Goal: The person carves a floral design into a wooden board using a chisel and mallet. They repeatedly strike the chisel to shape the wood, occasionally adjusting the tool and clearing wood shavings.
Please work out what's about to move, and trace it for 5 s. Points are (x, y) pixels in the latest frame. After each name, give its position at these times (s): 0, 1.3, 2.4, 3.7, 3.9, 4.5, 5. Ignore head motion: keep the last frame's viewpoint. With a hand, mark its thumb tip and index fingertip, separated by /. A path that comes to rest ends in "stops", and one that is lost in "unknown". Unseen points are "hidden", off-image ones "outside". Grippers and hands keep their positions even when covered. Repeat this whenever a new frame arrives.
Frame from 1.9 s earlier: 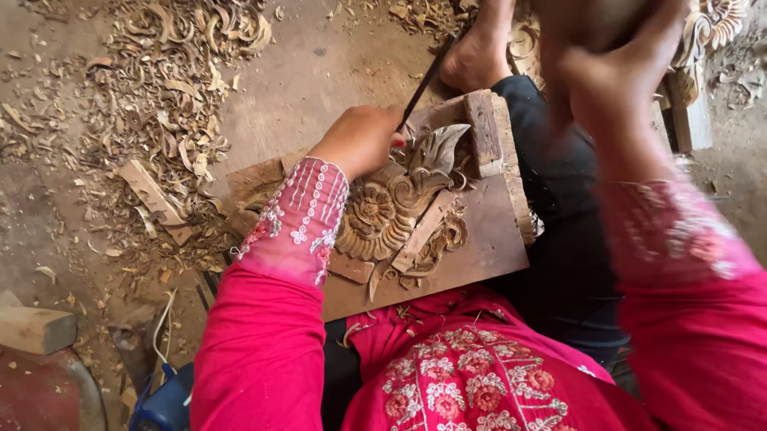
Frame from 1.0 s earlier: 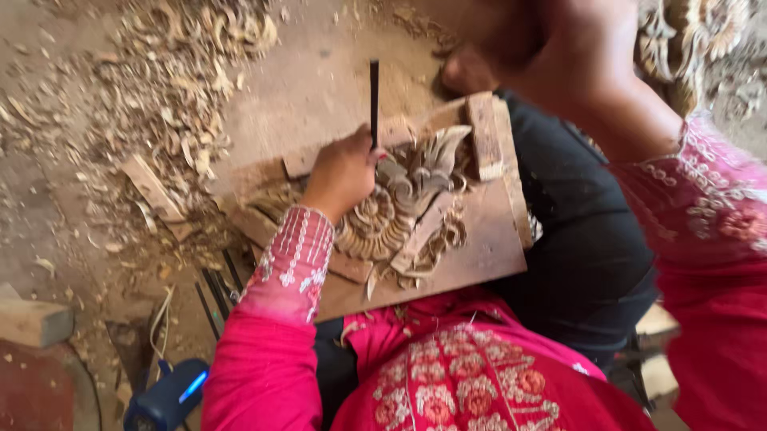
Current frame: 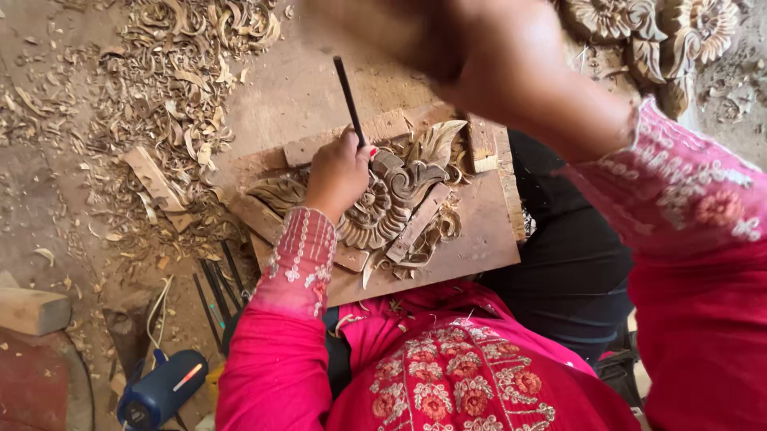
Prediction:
thin metal carving chisel: (354, 114) (430, 120) (455, 109) (390, 122) (385, 135) (385, 128) (338, 214)
wooden block mallet: (395, 30) (486, 187) (587, 60) (562, 33) (451, 68) (435, 72) (499, 166)
left hand: (364, 144)/(359, 137) (402, 149)/(408, 140) (415, 140)/(426, 133) (397, 155)/(388, 152) (391, 151)/(390, 153) (389, 153)/(383, 149) (351, 199)/(355, 206)
right hand: (431, 73)/outside (499, 248)/(523, 164) (565, 119)/(638, 46) (507, 42)/outside (496, 97)/(488, 37) (482, 109)/(478, 33) (511, 224)/(537, 144)

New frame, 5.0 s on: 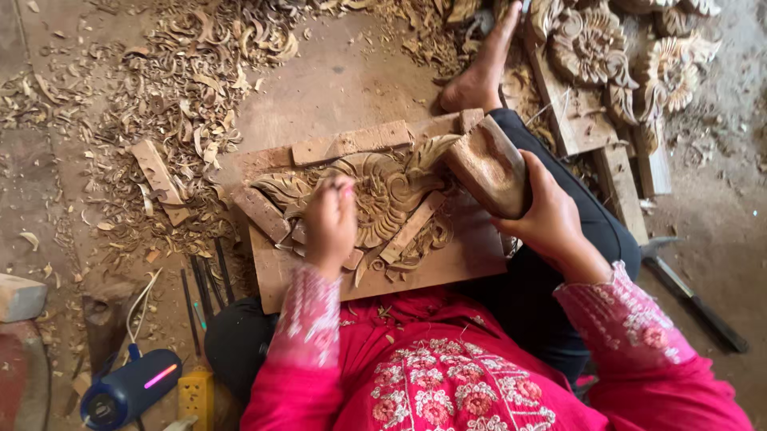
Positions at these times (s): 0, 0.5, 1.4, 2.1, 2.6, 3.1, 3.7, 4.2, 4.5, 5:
thin metal carving chisel: (337, 198) (261, 155) (323, 117) (331, 113) (354, 104) (353, 102) (364, 106) (366, 113) (351, 226) (329, 177)
wooden block mallet: (489, 168) (484, 169) (486, 177) (489, 177) (495, 107) outside outside (402, 56) (451, 151) (458, 165)
left hand: (352, 184)/(353, 192) (275, 159)/(265, 167) (341, 137)/(336, 134) (350, 132)/(342, 131) (360, 135)/(352, 135) (359, 138)/(351, 128) (362, 142)/(356, 122) (366, 148)/(357, 134) (360, 235)/(360, 233) (351, 190)/(354, 190)
right hand: (496, 221)/(524, 151) (487, 223)/(518, 154) (486, 236)/(528, 162) (490, 232)/(529, 163) (486, 180)/(530, 103) (393, 26)/outside (434, 49)/outside (443, 119)/(445, 30) (467, 206)/(485, 127) (474, 214)/(491, 139)

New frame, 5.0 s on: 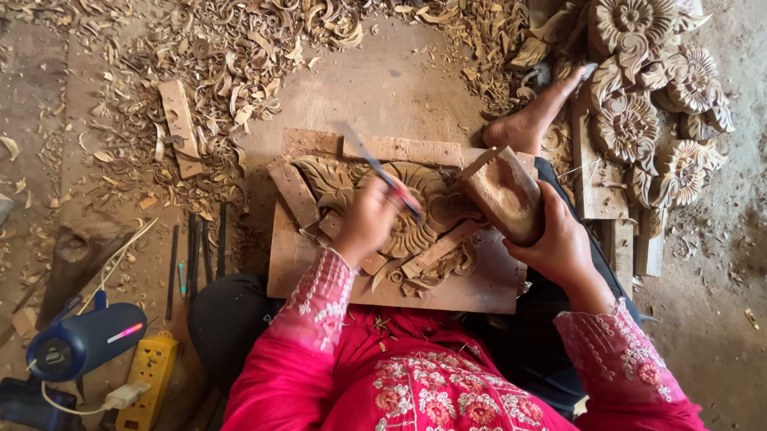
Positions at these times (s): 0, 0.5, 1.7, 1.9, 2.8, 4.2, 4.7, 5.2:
thin metal carving chisel: (381, 174) (338, 141) (368, 106) (379, 107) (412, 110) (317, 151) (330, 124) (347, 121)
wooden block mallet: (503, 195) (505, 193) (428, 6) (396, 23) (448, 45) (513, 198) (457, 51) (338, 45)
left hand: (399, 191)/(400, 192) (369, 147)/(360, 146) (388, 134)/(379, 129) (391, 139)/(380, 131) (401, 153)/(399, 139) (347, 154)/(338, 156) (358, 140)/(347, 138) (371, 140)/(363, 141)
right hand: (506, 244)/(541, 179) (507, 241)/(543, 177) (409, 3)/outside (436, 57)/outside (495, 85)/outside (511, 250)/(548, 180) (431, 111)/(470, 22) (387, 57)/(364, 5)

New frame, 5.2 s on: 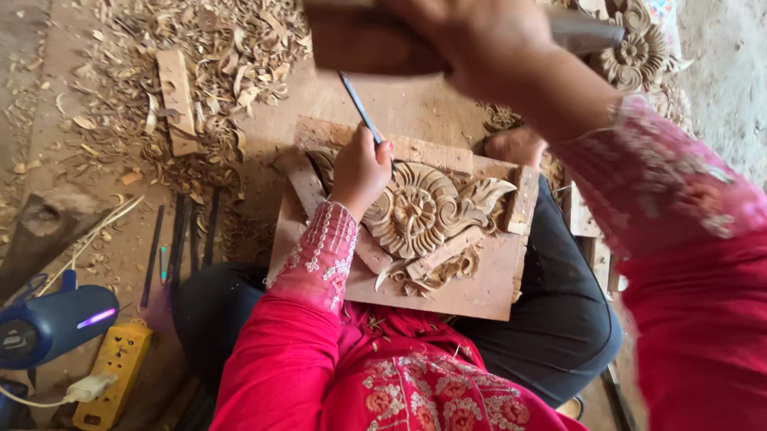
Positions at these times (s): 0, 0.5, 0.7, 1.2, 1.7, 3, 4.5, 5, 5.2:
thin metal carving chisel: (363, 115) (376, 107) (387, 110) (402, 104) (414, 116) (306, 169) (356, 130) (381, 139) (384, 129)
wooden block mallet: (383, 36) (467, 21) (470, 17) (478, 31) (534, 21) (496, 204) (427, 37) (416, 74) (493, 82)
left hand: (385, 139)/(376, 138) (394, 143)/(383, 137) (397, 147)/(383, 136) (402, 148)/(392, 138) (407, 160)/(399, 144) (344, 172)/(335, 173) (385, 156)/(374, 152) (393, 166)/(378, 148) (394, 168)/(381, 150)
right hand: (430, 57)/outside (438, 63)/outside (465, 52)/outside (506, 70)/outside (488, 81)/outside (491, 251)/(533, 193) (408, 50)/(407, 26) (480, 96)/(472, 58) (484, 90)/(497, 59)

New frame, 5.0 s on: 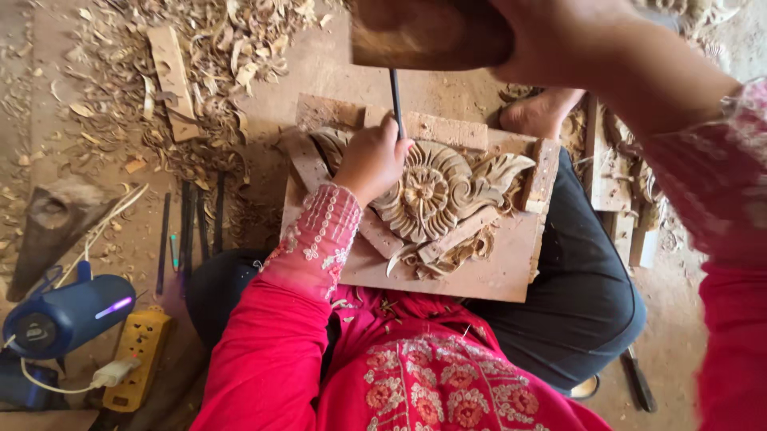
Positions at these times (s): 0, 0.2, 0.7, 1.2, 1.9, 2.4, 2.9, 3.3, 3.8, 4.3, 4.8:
thin metal carving chisel: (397, 108) (399, 97) (411, 102) (339, 180) (421, 137) (467, 91) (480, 107) (489, 113) (502, 107) (486, 99) (474, 109)
wooden block mallet: (431, 34) (518, 36) (467, 21) (536, 145) (531, 209) (535, 203) (535, 205) (592, 167) (667, 100) (695, 68) (763, 65)
left hand: (409, 137)/(393, 118) (411, 139)/(397, 120) (415, 145)/(401, 132) (377, 199)/(373, 199) (404, 171)/(398, 177) (467, 122)/(462, 118) (465, 128)/(467, 122) (463, 137)/(471, 125) (460, 140)/(473, 125) (467, 137)/(465, 115) (466, 140)/(462, 123)
right hand: (503, 54)/(494, 9) (507, 46)/(523, 9) (505, 65)/outside (524, 213)/(579, 128) (527, 260)/(570, 200) (526, 268)/(574, 195) (532, 260)/(573, 197) (559, 221)/(630, 174) (614, 138)/(714, 88) (649, 89)/(726, 48) (674, 71)/outside

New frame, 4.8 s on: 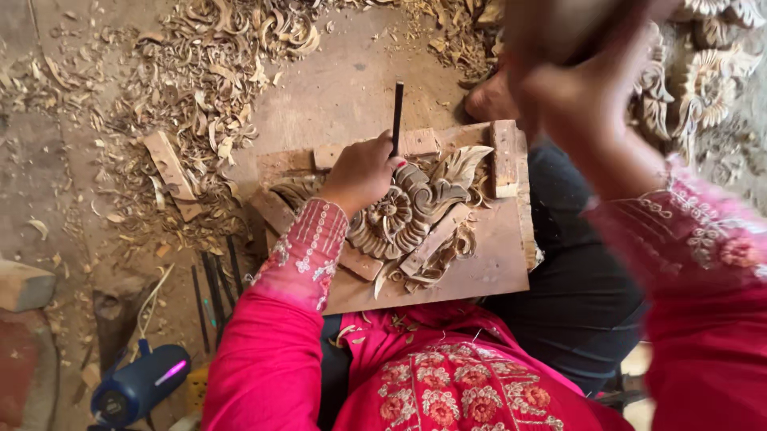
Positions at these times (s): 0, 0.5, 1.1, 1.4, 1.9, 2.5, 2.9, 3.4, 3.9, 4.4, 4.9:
thin metal carving chisel: (395, 129) (396, 129) (397, 129) (409, 130) (448, 129) (428, 118) (412, 132) (399, 137) (335, 177) (426, 136) (462, 151)
wooden block mallet: (563, 30) (454, 77) (500, 190) (502, 195) (552, 95) (560, 68) (499, 67) (526, 48) (517, 179) (516, 191) (528, 182)
left hand: (398, 161)/(391, 145) (392, 188)/(394, 185) (405, 158)/(401, 160) (409, 154)/(407, 148) (413, 154)/(428, 146) (413, 153)/(416, 138) (414, 158)/(409, 146) (406, 159)/(398, 155) (372, 202)/(370, 205) (426, 161)/(427, 152) (434, 159)/(445, 156)
right hand: (492, 63)/outside (478, 143)/(503, 55) (510, 253)/(542, 173) (510, 253)/(539, 176) (546, 151)/(627, 89) (539, 104)/(614, 26) (521, 108)/(558, 35) (501, 96)/(555, 12) (528, 239)/(556, 162) (524, 251)/(551, 173) (532, 237)/(569, 167)

